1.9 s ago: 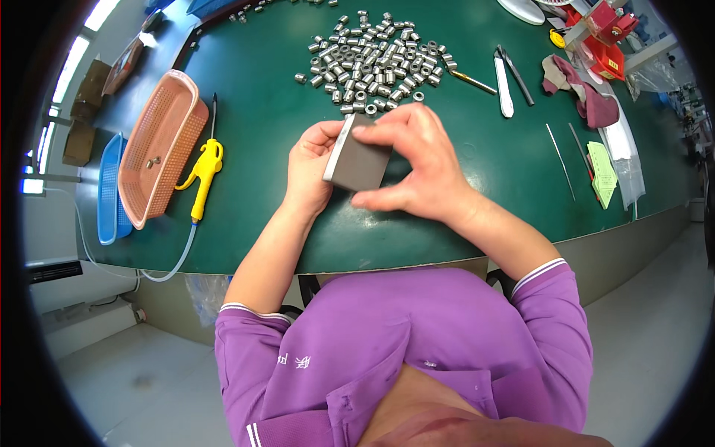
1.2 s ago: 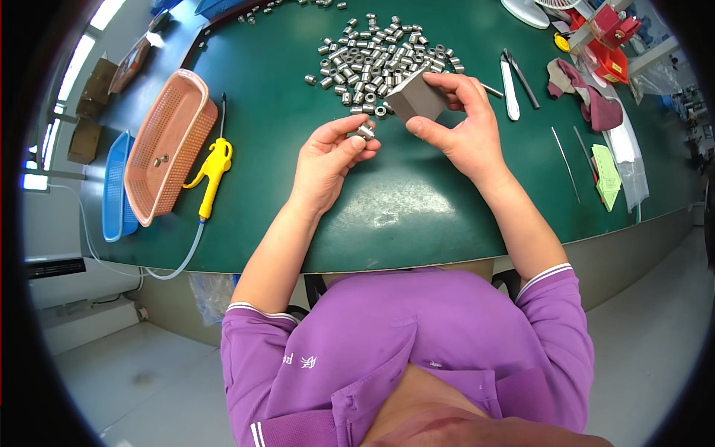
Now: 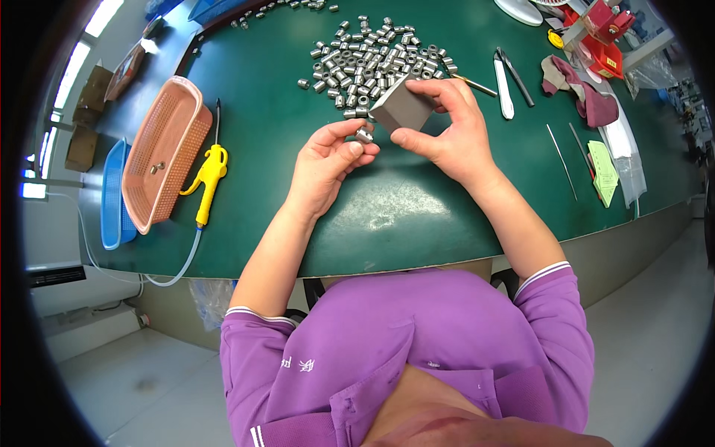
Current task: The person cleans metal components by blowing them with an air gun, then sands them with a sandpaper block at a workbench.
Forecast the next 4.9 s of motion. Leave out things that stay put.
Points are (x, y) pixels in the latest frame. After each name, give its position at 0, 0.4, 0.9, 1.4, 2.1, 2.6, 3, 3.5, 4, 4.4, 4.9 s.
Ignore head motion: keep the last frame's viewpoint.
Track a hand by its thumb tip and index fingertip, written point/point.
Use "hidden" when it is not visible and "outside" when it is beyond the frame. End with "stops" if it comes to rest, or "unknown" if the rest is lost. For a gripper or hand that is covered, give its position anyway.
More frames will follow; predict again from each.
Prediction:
gray sanding block: (402, 108) (371, 141) (402, 103) (356, 160) (408, 99) (409, 99) (406, 104) (404, 106) (406, 106) (407, 105) (391, 112)
small steel sleeve: (364, 135) (360, 138) (355, 142) (356, 141) (357, 139) (341, 129) (338, 125) (336, 125) (338, 126) (345, 127) (358, 135)
left hand: (355, 140)/(358, 123) (352, 143)/(353, 127) (350, 146)/(352, 128) (343, 142)/(344, 130) (350, 142)/(355, 126) (333, 132)/(342, 110) (326, 124)/(344, 120) (322, 121)/(341, 113) (324, 123)/(347, 111) (338, 127)/(350, 115) (349, 137)/(357, 123)
right hand: (396, 137)/(415, 88) (373, 175)/(380, 119) (395, 131)/(414, 86) (355, 202)/(360, 139) (404, 124)/(422, 81) (402, 127)/(423, 82) (402, 128)/(419, 83) (398, 133)/(418, 85) (401, 131)/(419, 84) (402, 133)/(421, 85) (391, 139)/(402, 92)

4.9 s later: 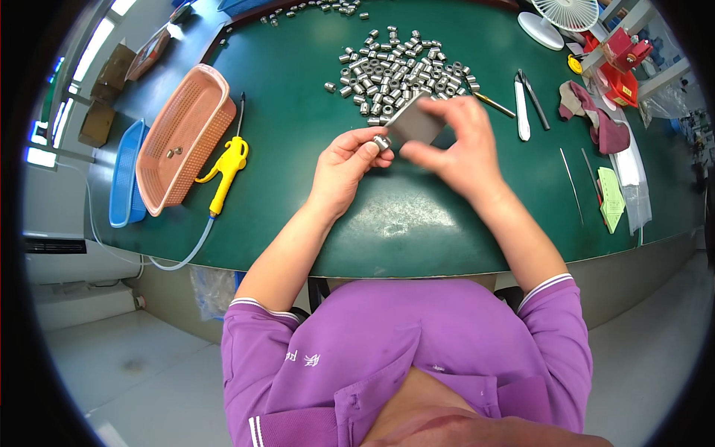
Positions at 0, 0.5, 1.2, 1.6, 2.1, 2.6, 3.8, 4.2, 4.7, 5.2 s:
gray sanding block: (416, 124) (391, 163) (431, 121) (387, 163) (395, 155) (433, 121) (393, 185) stops
small steel sleeve: (381, 143) (381, 143) (381, 142) (377, 141) (371, 140) (365, 138) (175, 114) (172, 134) (171, 155) (171, 155)
left hand: (373, 145)/(381, 132) (379, 152)/(381, 136) (374, 142)/(381, 127) (374, 154)/(377, 139) (375, 150)/(378, 133) (349, 132)/(370, 132) (182, 111)/(178, 110) (170, 145)/(162, 143) (375, 134)/(378, 116) (369, 129)/(370, 114)
right hand: (413, 151)/(427, 106) (394, 198)/(401, 140) (425, 146)/(444, 105) (393, 189)/(403, 133) (396, 187)/(406, 131) (425, 150)/(442, 103) (411, 203)/(398, 153) (467, 110)/(459, 107) (552, 119)/(547, 108) (544, 113)/(550, 115)

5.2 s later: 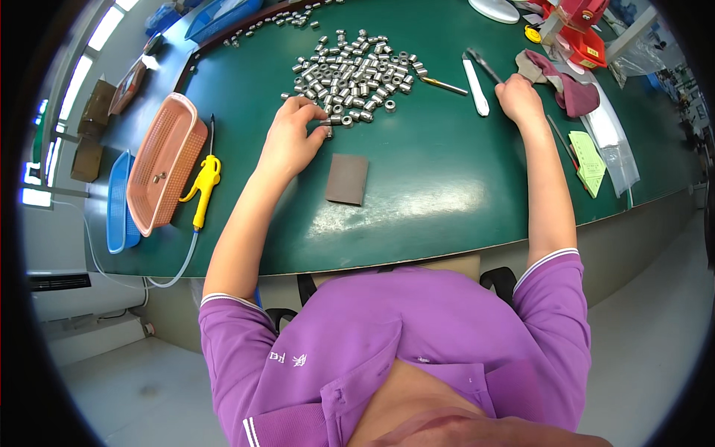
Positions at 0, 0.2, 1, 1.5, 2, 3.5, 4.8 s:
small steel sleeve: hidden hidden (314, 111) (324, 117) (322, 121) stops
large dark drill bit: (487, 69) (497, 44) (385, 91) (369, 108) (370, 111) (375, 116) (374, 116)
left hand: (323, 130)/(322, 117) (337, 130)/(338, 114) (305, 116)/(309, 100) (318, 119)/(326, 109) (323, 123)/(326, 113) (322, 130)/(317, 119) (326, 131)/(321, 121)
right hand: (504, 86)/(512, 87) (511, 62)/(513, 65) (439, 97)/(440, 86) (432, 115)/(420, 100) (425, 121)/(413, 102) (417, 118)/(420, 120) (411, 122)/(415, 129)

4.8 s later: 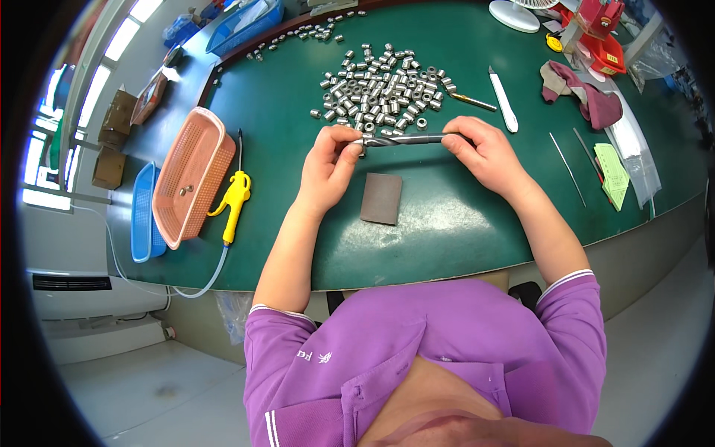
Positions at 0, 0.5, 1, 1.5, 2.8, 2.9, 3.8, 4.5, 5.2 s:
small steel sleeve: (356, 142) (356, 139) (327, 132) (358, 142) (357, 143) (359, 144) (365, 145) (366, 146) (360, 144)
large dark drill bit: (414, 140) (413, 140) (473, 85) (548, 83) (538, 94) (538, 94) hidden hidden hidden
maroon and beige cloth: (582, 95) (582, 95) (582, 95) (582, 95) (553, 5) (519, 37) (530, 84) (560, 59) (552, 77)
left hand: (360, 149)/(356, 139) (358, 145)/(353, 134) (331, 140)/(325, 131) (361, 148)/(357, 138) (360, 148)/(355, 137) (361, 149)/(356, 138) (368, 151)/(364, 141) (368, 150)/(363, 141) (363, 150)/(358, 140)
right hand: (445, 140)/(449, 147) (448, 144)/(457, 138) (486, 97)/(481, 119) (548, 88)/(555, 101) outside (582, 36)/(570, 27) (551, 47)/(559, 42) (567, 30)/(559, 40) (563, 59)/(571, 53)

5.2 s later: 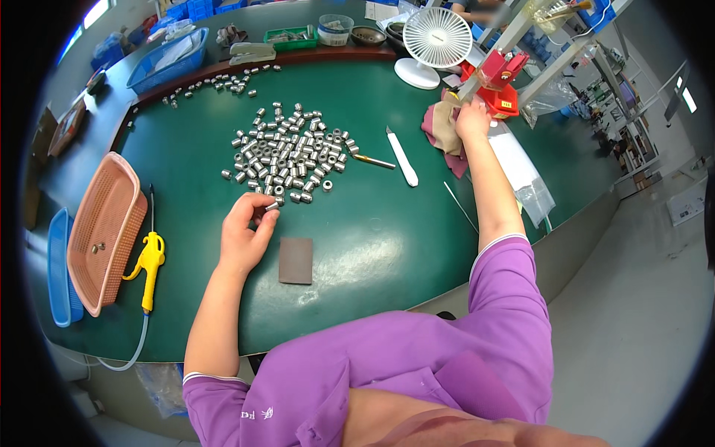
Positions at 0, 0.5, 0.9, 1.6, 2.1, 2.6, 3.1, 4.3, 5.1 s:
small steel sleeve: (271, 207) (266, 203) (261, 199) (276, 197) (271, 200) (268, 201) (271, 207) (284, 221) (280, 221)
gold-tipped drill bit: (375, 162) (375, 162) (375, 162) (375, 162) (375, 162) (372, 168) (377, 159) (318, 213) (313, 217)
right hand: (459, 112)/(467, 106) (459, 118)/(460, 108) (453, 121)/(454, 109) (358, 179)/(353, 167) (421, 150)/(423, 140) (387, 170)/(388, 164) (389, 168)/(393, 165) (337, 216)/(335, 202) (331, 220)/(346, 216)

